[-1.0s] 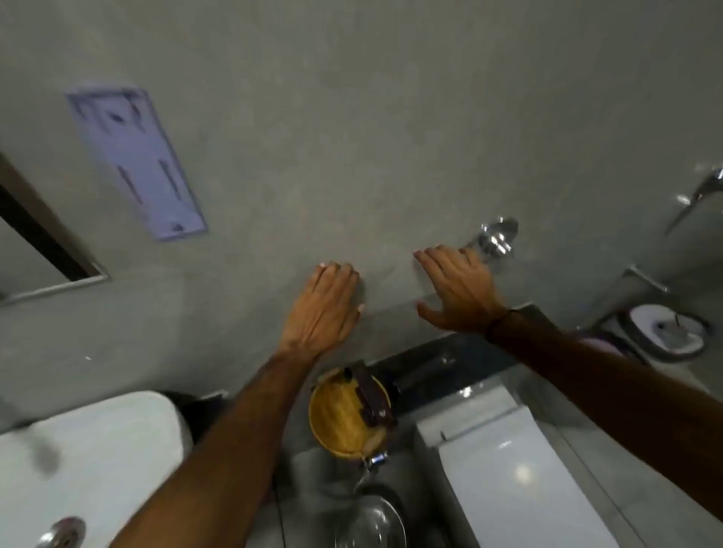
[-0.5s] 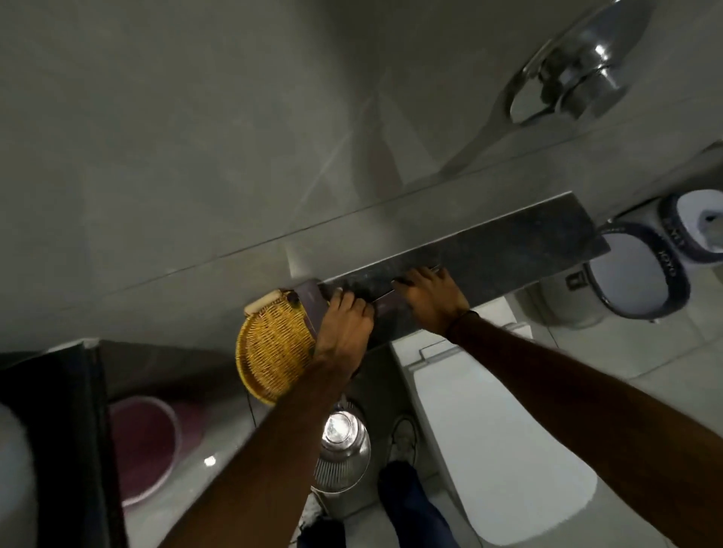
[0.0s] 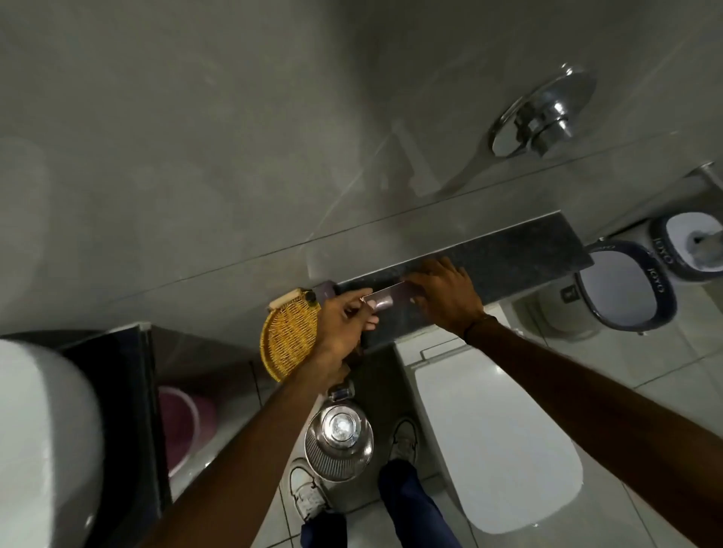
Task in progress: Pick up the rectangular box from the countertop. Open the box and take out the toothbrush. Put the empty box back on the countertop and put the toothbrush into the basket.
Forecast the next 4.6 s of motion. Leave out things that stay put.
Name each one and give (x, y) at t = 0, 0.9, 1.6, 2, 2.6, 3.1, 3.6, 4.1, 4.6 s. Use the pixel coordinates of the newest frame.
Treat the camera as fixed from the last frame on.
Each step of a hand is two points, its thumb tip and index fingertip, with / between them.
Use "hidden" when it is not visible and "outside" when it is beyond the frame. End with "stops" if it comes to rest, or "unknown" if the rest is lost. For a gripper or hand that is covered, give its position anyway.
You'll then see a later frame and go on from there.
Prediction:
long brown rectangular box: (395, 295) (300, 229) (278, 232) (293, 224) (312, 214) (411, 214) (372, 406) (331, 440) (331, 440)
white toothbrush: hidden hidden hidden (192, 375) (213, 367) (211, 345) (238, 385) (266, 443) (310, 354)
small toothpaste tube with red cap: hidden hidden hidden hidden hidden (202, 388) (216, 420) (229, 445) (271, 373)
left hand: (369, 307)/(368, 292) (174, 338)/(192, 327) (189, 355)/(197, 362) (199, 357)/(195, 370) (211, 345)/(219, 348) (148, 361)/(180, 392) (172, 382)/(198, 405) (219, 375)/(214, 409) (276, 323)/(259, 341)
right hand: (413, 302)/(405, 280) (208, 276)/(240, 268) (90, 347)/(153, 326) (92, 361)/(149, 342) (118, 345)/(164, 325) (359, 245)/(371, 240) (306, 482)/(329, 439) (246, 434)/(253, 436) (309, 363)/(317, 352)

